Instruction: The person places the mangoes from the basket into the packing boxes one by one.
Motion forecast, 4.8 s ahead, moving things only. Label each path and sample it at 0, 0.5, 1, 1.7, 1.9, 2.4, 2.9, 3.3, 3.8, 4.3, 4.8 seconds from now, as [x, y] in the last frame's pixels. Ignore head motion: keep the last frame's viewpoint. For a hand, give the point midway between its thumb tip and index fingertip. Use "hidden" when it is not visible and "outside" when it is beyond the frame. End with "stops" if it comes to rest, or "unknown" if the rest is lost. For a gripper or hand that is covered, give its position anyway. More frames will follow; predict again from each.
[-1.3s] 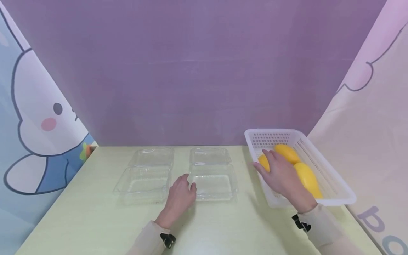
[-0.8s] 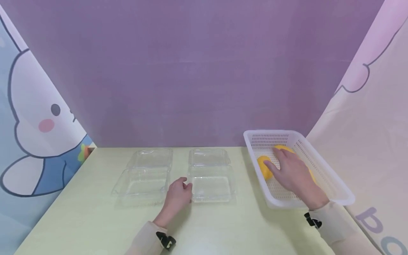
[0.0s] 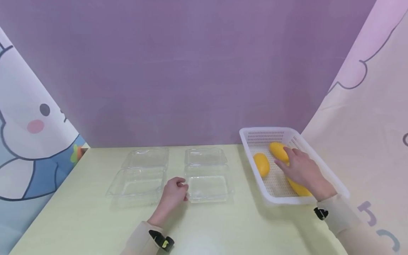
large yellow mango: [300, 183] [300, 183] [298, 181] [300, 180] [301, 179] [298, 180] [295, 179] [294, 178] [293, 176] [291, 174] [286, 169]
right hand: [278, 154] [286, 162] [288, 170] [290, 172] [291, 172] [290, 172] [288, 173] [286, 171] [287, 166] [286, 163] [283, 158]

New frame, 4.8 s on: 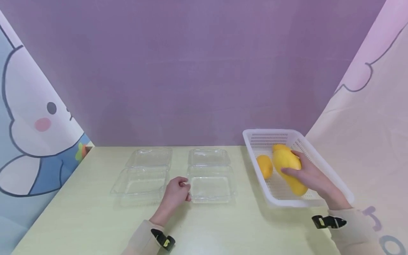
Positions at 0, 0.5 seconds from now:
large yellow mango: [289, 171] [280, 167]
right hand: [286, 160] [276, 156]

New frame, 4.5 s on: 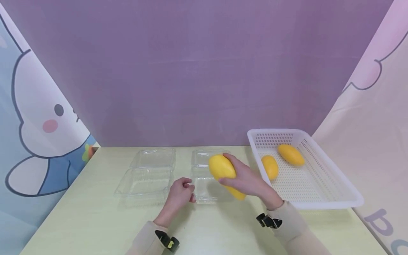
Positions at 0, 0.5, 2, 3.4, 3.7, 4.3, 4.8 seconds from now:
large yellow mango: [226, 176] [222, 177] [214, 182] stops
right hand: [220, 166] [215, 168] [206, 177] [214, 174] [215, 169] [221, 158] [225, 164]

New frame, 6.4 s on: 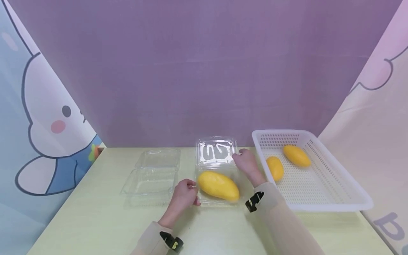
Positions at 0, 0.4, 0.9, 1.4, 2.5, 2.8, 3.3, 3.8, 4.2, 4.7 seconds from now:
clear plastic clamshell box: [217, 175] [217, 174] [216, 173] [216, 174] [216, 177] [217, 180] [218, 182] stops
left hand: [195, 188] [195, 187] [195, 186] [194, 187] [194, 185] [194, 184] [191, 180] [193, 180] [194, 185] [194, 185]
right hand: [237, 153] [238, 151] [238, 148] [238, 144] [243, 149] [244, 158] [245, 168] [245, 177] [244, 183] [243, 189]

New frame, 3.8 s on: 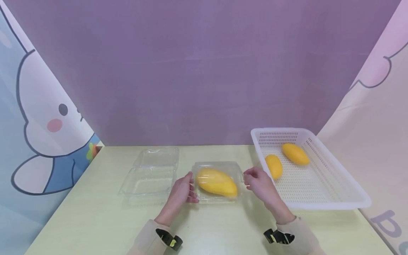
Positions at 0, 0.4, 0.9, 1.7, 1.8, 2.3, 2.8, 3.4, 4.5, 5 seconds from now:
large yellow mango: [217, 183] [217, 183] [217, 183] [217, 183] [217, 183] [217, 183] [220, 181] [220, 179] [221, 176] [222, 174]
left hand: [192, 178] [193, 184] [193, 184] [192, 185] [192, 185] [193, 185] [195, 186] [196, 187] [199, 185] [198, 184]
right hand: [244, 175] [243, 182] [242, 188] [240, 193] [240, 193] [241, 192] [243, 191] [242, 189] [224, 181] [218, 182]

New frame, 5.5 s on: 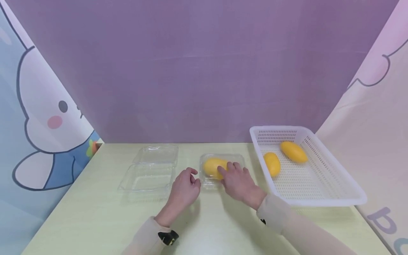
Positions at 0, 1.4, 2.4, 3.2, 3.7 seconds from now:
large yellow mango: [222, 169] [224, 160] stops
clear plastic clamshell box: [222, 171] [224, 162] stops
clear plastic clamshell box: [151, 173] [151, 173] [153, 172] [158, 175] [161, 175]
left hand: [196, 177] [143, 159] [126, 171] [130, 173] [135, 175]
right hand: [219, 177] [221, 165] [223, 160] [226, 152] [241, 147]

